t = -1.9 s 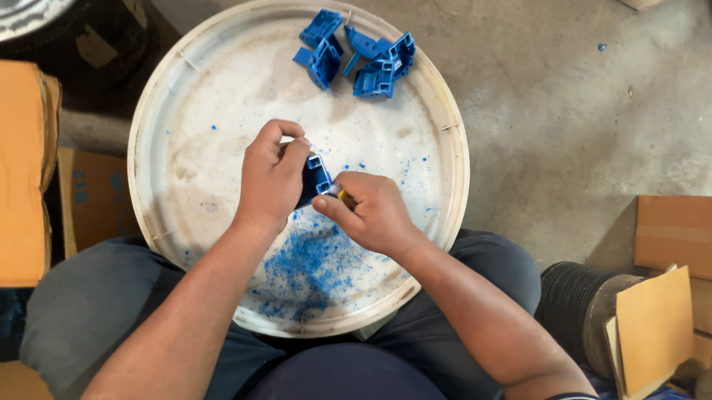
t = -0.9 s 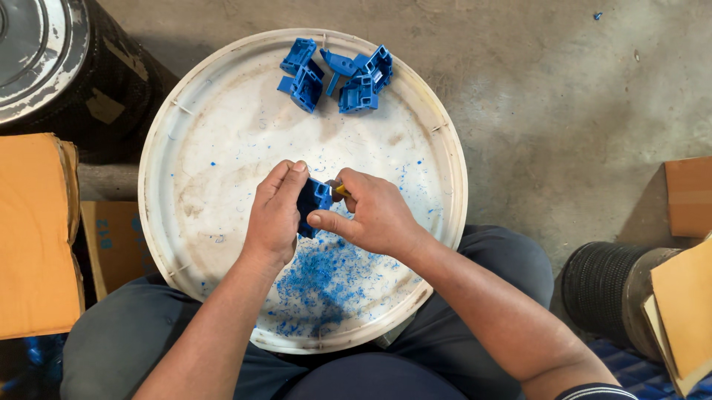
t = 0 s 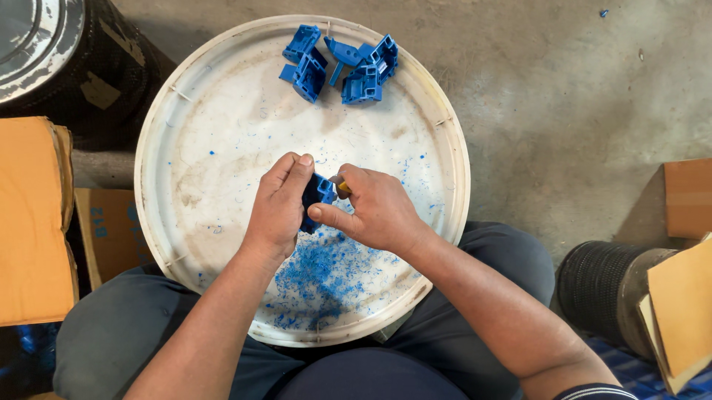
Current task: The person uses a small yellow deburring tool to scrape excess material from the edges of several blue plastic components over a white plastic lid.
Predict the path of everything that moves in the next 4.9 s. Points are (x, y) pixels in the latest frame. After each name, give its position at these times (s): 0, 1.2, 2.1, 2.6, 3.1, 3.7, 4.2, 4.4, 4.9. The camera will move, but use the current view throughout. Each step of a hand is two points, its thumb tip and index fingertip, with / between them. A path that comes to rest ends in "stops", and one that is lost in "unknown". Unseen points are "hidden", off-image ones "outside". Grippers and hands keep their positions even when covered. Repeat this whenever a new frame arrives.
blue plastic housing: (317, 200) (315, 189) (307, 172) (306, 172) (302, 179) (308, 192) stops
left hand: (306, 156)/(310, 181) (299, 160)/(300, 184) (310, 169)/(300, 164) (312, 169)/(303, 165) (303, 157)/(303, 166) (305, 157)/(307, 176) stops
right hand: (311, 216)/(341, 191) (310, 211)/(347, 197) (309, 206)/(344, 198) (311, 202)/(348, 201) (313, 202)/(343, 188) (305, 238)/(336, 187) (303, 238)/(337, 189) (303, 235)/(340, 194) (304, 229)/(337, 192)

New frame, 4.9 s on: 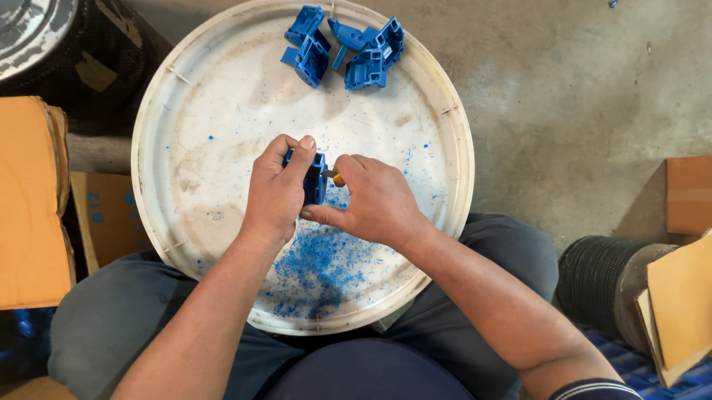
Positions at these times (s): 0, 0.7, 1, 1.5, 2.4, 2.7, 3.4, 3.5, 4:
blue plastic housing: (311, 178) (311, 177) (309, 174) (308, 173) (305, 158) (307, 157) (317, 187) (318, 188) (305, 169)
small yellow deburring tool: (339, 179) (338, 181) (336, 187) (337, 194) (342, 180) (343, 183) (343, 164) (342, 164) (333, 196)
left hand: (308, 139)/(308, 162) (308, 139)/(308, 163) (306, 136)/(306, 161) (299, 133)/(302, 157) (275, 133)/(284, 143) (276, 132)/(287, 144) (310, 141)/(310, 163) (312, 142)/(310, 164) (283, 124)/(287, 151)
right hand: (306, 217)/(341, 179) (305, 218)/(339, 181) (303, 216)/(341, 191) (303, 214)/(343, 198) (312, 188)/(348, 194) (313, 184)/(350, 198) (342, 155)/(350, 160) (340, 155)/(348, 160) (326, 198)/(336, 190)

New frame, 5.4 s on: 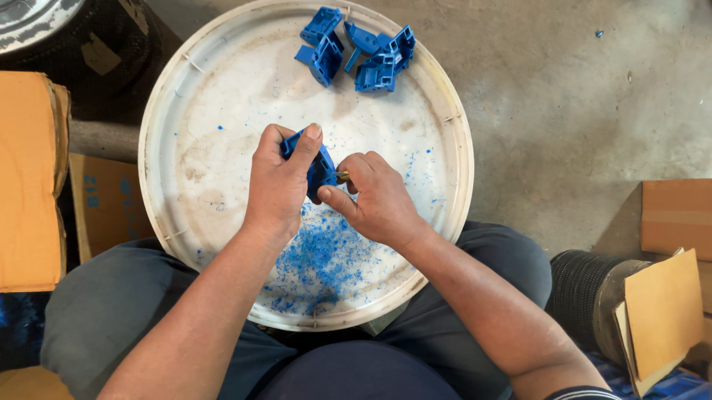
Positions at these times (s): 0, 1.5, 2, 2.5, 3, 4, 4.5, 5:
blue plastic housing: (315, 164) (315, 165) (315, 166) (317, 174) (319, 174) (318, 188) stops
left hand: (312, 127)/(301, 149) (318, 127)/(298, 156) (319, 129)/(300, 156) (333, 139)/(310, 158) (322, 135)/(313, 154) (325, 144)/(321, 145) (325, 142)/(319, 146) (322, 139)/(316, 142)
right hand: (318, 195)/(343, 182) (319, 195)/(343, 177) (320, 203)/(344, 175) (318, 214)/(347, 192) (315, 214)/(341, 189) (310, 232)/(339, 187) (305, 229)/(341, 190) (305, 224)/(340, 190)

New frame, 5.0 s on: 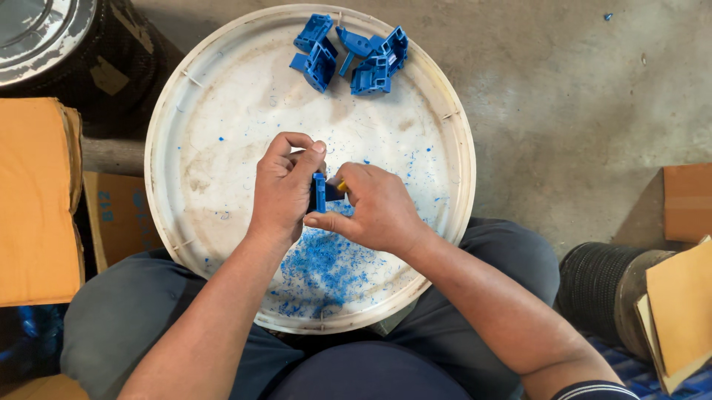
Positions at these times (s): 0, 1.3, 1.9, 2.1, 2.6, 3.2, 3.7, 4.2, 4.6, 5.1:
blue plastic housing: (319, 191) (317, 189) (321, 183) (323, 182) (322, 182) (320, 181) (324, 184) (315, 165) (322, 157) (318, 172)
small yellow deburring tool: (342, 187) (342, 200) (353, 180) (357, 168) (351, 173) (346, 175) (344, 187) (352, 176) (352, 177) (345, 191)
left hand: (322, 145)/(316, 148) (316, 142)/(309, 148) (310, 140)/(314, 154) (305, 137)/(318, 167) (307, 140)/(318, 167) (306, 140)/(315, 169) (313, 141)/(316, 173) (307, 141)/(311, 159) (320, 156)/(315, 161) (322, 143)/(313, 156)
right hand: (308, 229)/(342, 194) (307, 222)/(347, 209) (330, 190)/(346, 195) (334, 182)/(347, 179) (316, 217)/(349, 177) (312, 214)/(345, 181) (316, 208)/(345, 194) (322, 192)/(355, 194) (320, 190)/(358, 191) (325, 194)/(350, 200)

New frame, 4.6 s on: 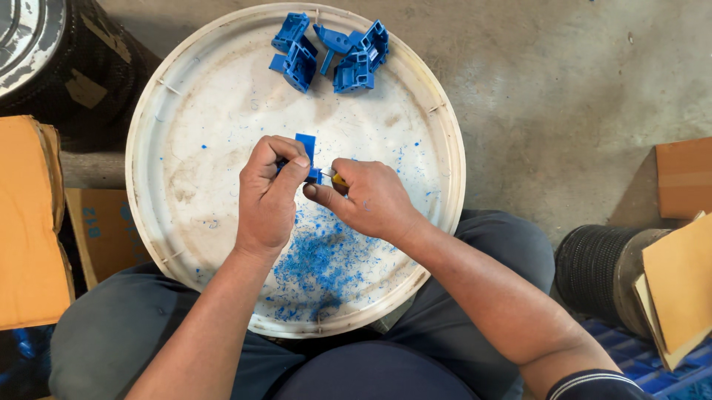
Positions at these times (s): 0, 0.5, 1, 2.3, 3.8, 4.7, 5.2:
blue plastic housing: (305, 161) (301, 177) (292, 188) (300, 190) (304, 188) stops
small yellow deburring tool: (337, 179) (330, 194) (314, 196) (319, 197) (333, 182) (329, 185) (327, 195)
left hand: (303, 160)/(297, 165) (303, 147)/(296, 160) (276, 136)/(282, 165) (290, 139)/(286, 175) (306, 146)/(305, 173) stops
right hand: (305, 194)/(345, 193) (310, 198)/(337, 203) (312, 198)/(310, 190) (311, 202)/(311, 185) (301, 227)/(327, 183) (300, 241)/(329, 188) (299, 229)/(332, 196)

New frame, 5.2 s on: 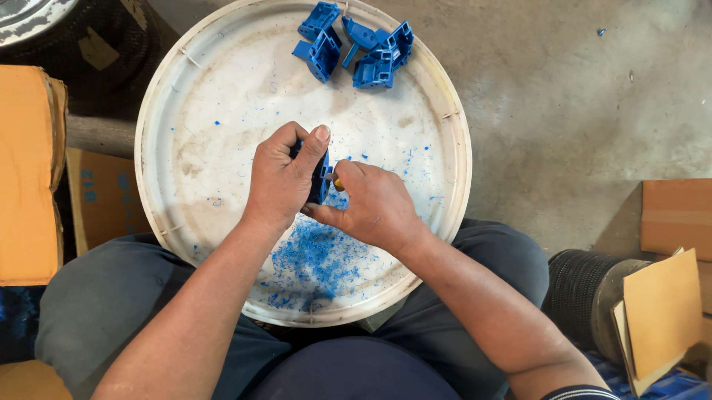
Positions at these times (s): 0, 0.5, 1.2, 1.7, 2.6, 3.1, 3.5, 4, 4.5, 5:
blue plastic housing: (317, 176) (315, 171) (315, 173) (316, 173) (312, 156) (321, 177) (319, 178) (312, 168) stops
small yellow deburring tool: (337, 182) (333, 184) (340, 182) (341, 192) (344, 180) (347, 159) (338, 166) (351, 175) (340, 176) (340, 176)
left hand: (326, 131)/(318, 160) (316, 122)/(311, 153) (315, 123)/(310, 157) (313, 123)/(308, 156) (282, 117)/(297, 140) (314, 128)/(312, 153) (317, 129)/(312, 155) (297, 117)/(296, 148) stops
right hand: (306, 213)/(342, 184) (304, 210)/(340, 195) (306, 212)/(341, 188) (305, 212)/(343, 197) (318, 180)/(344, 195) (349, 151)/(356, 157) (338, 164)/(349, 167) (324, 196)/(339, 172) (313, 200)/(333, 172) (312, 198)/(333, 174)

